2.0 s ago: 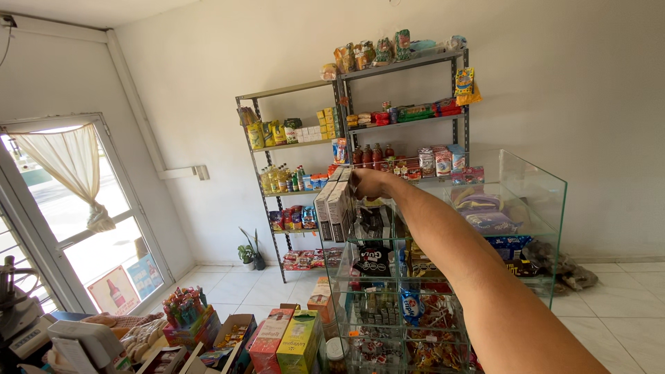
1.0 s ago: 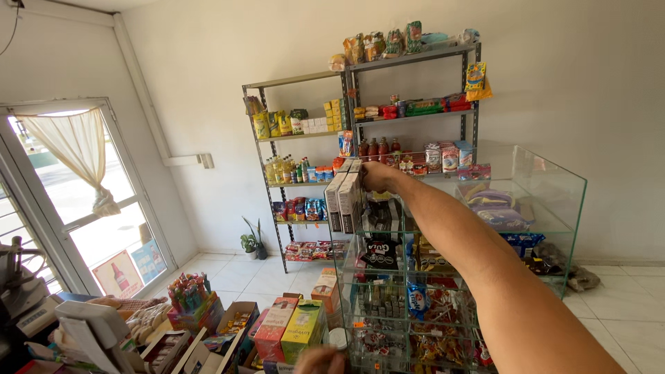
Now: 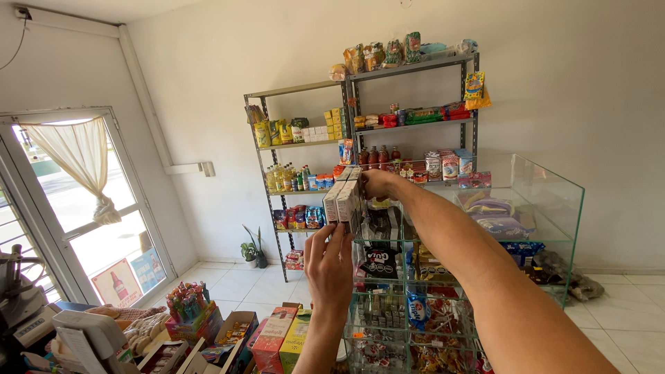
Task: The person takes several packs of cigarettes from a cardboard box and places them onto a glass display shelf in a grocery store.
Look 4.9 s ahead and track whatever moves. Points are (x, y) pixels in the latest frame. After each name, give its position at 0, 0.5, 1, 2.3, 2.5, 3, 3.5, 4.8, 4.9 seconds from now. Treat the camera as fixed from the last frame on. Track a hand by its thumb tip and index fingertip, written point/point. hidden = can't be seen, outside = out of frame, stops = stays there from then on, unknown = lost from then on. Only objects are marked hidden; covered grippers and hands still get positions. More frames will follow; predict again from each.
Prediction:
left hand: (349, 236)/(341, 224) (348, 237)/(340, 226) (348, 237)/(340, 226) outside outside outside outside outside outside
right hand: (368, 195)/(355, 192) (367, 194)/(360, 198) (365, 192)/(363, 195) (453, 341)/(435, 326) outside outside outside outside outside

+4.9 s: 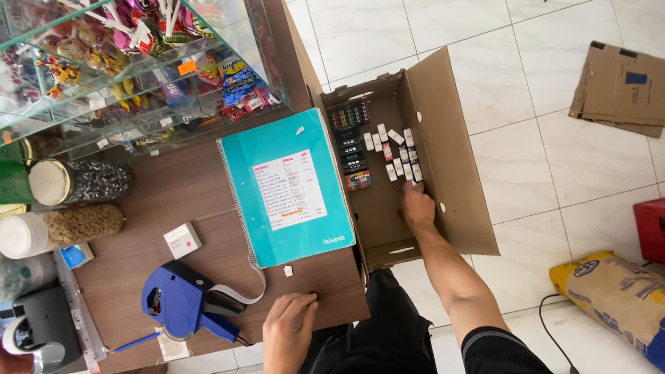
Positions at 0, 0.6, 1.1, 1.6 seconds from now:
red and white cigarette packs: (415, 186) (401, 196) (381, 250) (256, 271)
left hand: (313, 303)/(315, 299) (320, 292)/(323, 287) (371, 266)/(368, 236) (274, 294)/(248, 258)
right hand: (408, 195)/(409, 189) (403, 199)/(415, 188) (385, 249)/(384, 222) (285, 295)/(278, 212)

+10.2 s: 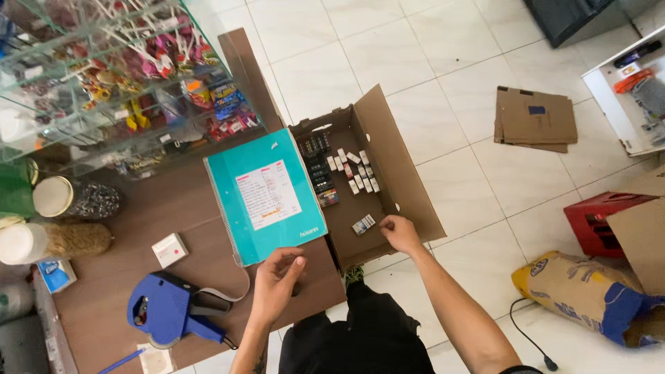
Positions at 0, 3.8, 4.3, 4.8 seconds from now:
grey cigarette pack: (364, 224) outside outside hidden

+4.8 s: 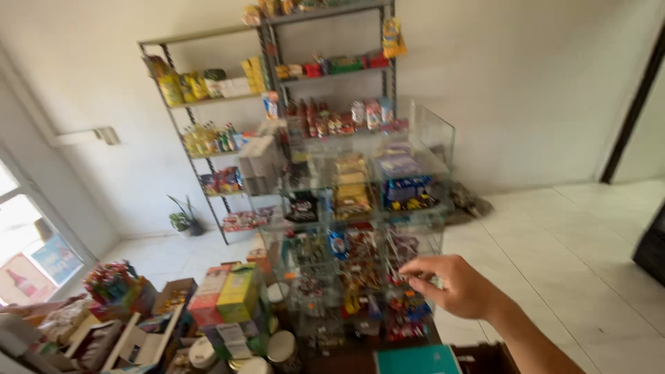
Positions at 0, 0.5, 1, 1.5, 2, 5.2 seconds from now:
white and dark cigarette pack: hidden outside outside outside outside (311, 130)
left hand: (343, 365)/(342, 360) outside outside outside outside unknown
right hand: (411, 277)/(399, 273) outside outside outside outside (313, 133)/(321, 136)

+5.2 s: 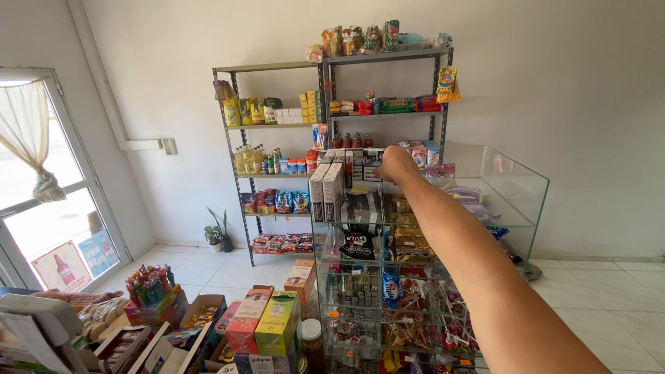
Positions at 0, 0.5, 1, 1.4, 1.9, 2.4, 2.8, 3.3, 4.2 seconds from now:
white and dark cigarette pack: (373, 165) (389, 165) hidden hidden hidden hidden hidden hidden hidden
right hand: (376, 168)/(385, 172) (384, 170)/(398, 174) outside outside outside outside outside outside outside

